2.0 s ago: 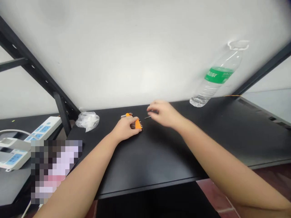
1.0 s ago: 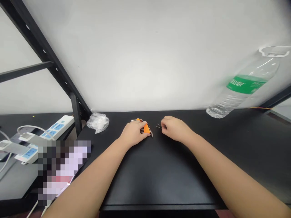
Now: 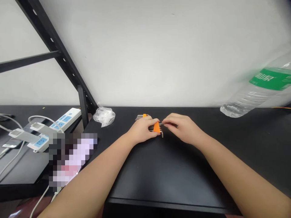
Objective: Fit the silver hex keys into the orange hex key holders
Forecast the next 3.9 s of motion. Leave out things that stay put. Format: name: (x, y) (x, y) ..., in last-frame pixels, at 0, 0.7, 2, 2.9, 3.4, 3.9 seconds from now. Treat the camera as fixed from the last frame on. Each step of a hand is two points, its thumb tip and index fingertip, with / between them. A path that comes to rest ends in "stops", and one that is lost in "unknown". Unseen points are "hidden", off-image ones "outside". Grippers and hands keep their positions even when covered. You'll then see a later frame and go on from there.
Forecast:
orange hex key holder: (157, 127) (159, 126) (160, 125) (163, 128) (169, 117) (173, 118)
orange hex key holder: (145, 116) (145, 116) (145, 116) (145, 116) (145, 117) (148, 121)
left hand: (158, 133)/(161, 127) (163, 133)/(164, 125) (162, 132)/(162, 121) (163, 135)/(165, 117) (148, 120)/(149, 109) (152, 127)/(150, 115)
right hand: (168, 125)/(163, 126) (162, 122)/(165, 130) (173, 125)/(171, 127) (164, 122)/(167, 124) (170, 120)/(168, 119) (171, 122)/(167, 120)

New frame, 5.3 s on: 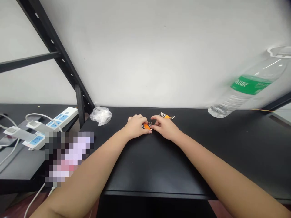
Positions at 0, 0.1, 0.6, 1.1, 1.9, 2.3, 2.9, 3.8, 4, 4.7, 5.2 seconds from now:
left hand: (152, 132)/(148, 126) (152, 132)/(148, 125) (152, 131)/(152, 126) (152, 132)/(152, 125) (152, 130)/(153, 124) (152, 131)/(151, 122) (149, 130)/(148, 127) (148, 128)/(149, 123) (150, 133)/(148, 125) (148, 134)/(149, 125) (146, 136)/(147, 127)
right hand: (152, 126)/(151, 121) (152, 125)/(151, 124) (154, 126)/(152, 126) (155, 125)/(154, 126) (156, 123)/(155, 127) (154, 131)/(150, 126) (153, 129)/(150, 125) (154, 128)/(153, 126) (153, 131)/(152, 128) (153, 132)/(152, 130) (153, 135)/(151, 132)

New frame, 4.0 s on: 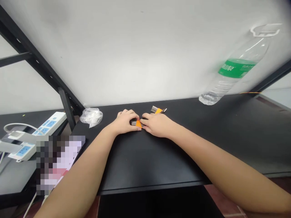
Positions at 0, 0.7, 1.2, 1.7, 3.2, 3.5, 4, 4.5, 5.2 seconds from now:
bunch of silver hex keys: hidden (142, 126) (141, 128) (140, 128) (141, 132) (141, 134) (142, 132) (142, 132) (145, 122)
left hand: (142, 129)/(139, 122) (139, 131)/(140, 121) (137, 133)/(138, 124) (136, 133)/(139, 123) (134, 134)/(139, 125) (133, 134)/(139, 125) (136, 134)/(140, 125) (135, 132)/(139, 125) (141, 126)/(143, 117)
right hand: (145, 127)/(144, 125) (145, 129)/(144, 127) (145, 132)/(143, 129) (143, 134)/(143, 129) (149, 137)/(150, 134) (149, 139)/(150, 136) (148, 137)/(148, 134) (147, 139)/(149, 136) (143, 128)/(146, 123)

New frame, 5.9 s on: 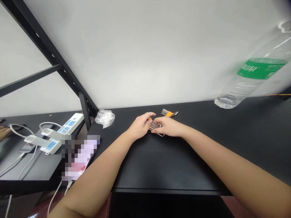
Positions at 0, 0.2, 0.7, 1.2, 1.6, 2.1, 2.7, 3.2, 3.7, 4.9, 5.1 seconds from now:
bunch of silver hex keys: (154, 126) (155, 125) (153, 126) (157, 127) (160, 124) stops
large silver hex key: (160, 134) (156, 139) (156, 139) (156, 139) (156, 139) (153, 138) (155, 120) (156, 121) (153, 122) hidden hidden
left hand: (152, 120)/(156, 116) (151, 119)/(154, 115) (144, 114)/(147, 112) (146, 117)/(149, 117) (146, 117)/(149, 118) (146, 118)/(149, 113) (150, 119)/(150, 111) (154, 120)/(153, 112) (153, 122)/(150, 119) stops
right hand: (153, 132)/(156, 129) (153, 131)/(157, 131) (153, 128)/(159, 132) (159, 126)/(160, 129) (164, 123)/(164, 125) (159, 143)/(162, 143) (163, 124)/(162, 125) (158, 124)/(155, 122) (153, 127)/(159, 127) (163, 118)/(162, 117) (163, 119)/(162, 118)

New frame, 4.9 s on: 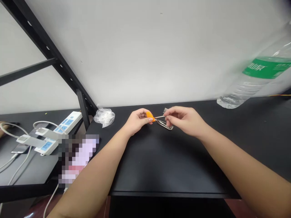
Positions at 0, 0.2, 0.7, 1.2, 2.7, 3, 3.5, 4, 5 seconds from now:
left hand: (155, 120)/(152, 117) (155, 120)/(152, 117) (156, 122)/(153, 119) (157, 124)/(156, 120) (152, 120)/(152, 116) (154, 121)/(152, 117) (156, 123)/(155, 120) (149, 116)/(150, 114) (155, 120)/(153, 117)
right hand: (167, 118)/(165, 117) (167, 118)/(166, 117) (165, 120)/(163, 119) (164, 123)/(160, 122) (169, 117)/(166, 119) (169, 117)/(165, 120) (159, 125)/(158, 124) (163, 125)/(169, 130) (165, 121)/(158, 123)

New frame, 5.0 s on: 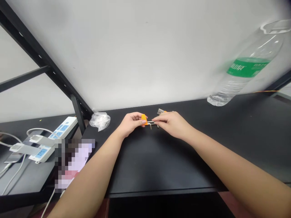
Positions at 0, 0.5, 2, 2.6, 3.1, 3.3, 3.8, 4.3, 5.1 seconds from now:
thin silver hex key: hidden hidden hidden hidden hidden hidden hidden (157, 124) (152, 118)
left hand: (148, 122)/(147, 119) (148, 119)/(147, 111) (142, 121)/(144, 111) (143, 123)/(147, 112) (148, 126)/(151, 117) (148, 127)/(151, 124) (150, 127)/(152, 122) (144, 123)/(148, 113) (145, 124)/(148, 115)
right hand: (158, 121)/(152, 124) (152, 121)/(149, 120) (153, 123)/(151, 125) (157, 124)/(158, 124) (155, 121)/(154, 124) (149, 123)/(147, 122) (152, 120)/(152, 122) (165, 127)/(166, 129) (158, 117)/(159, 120)

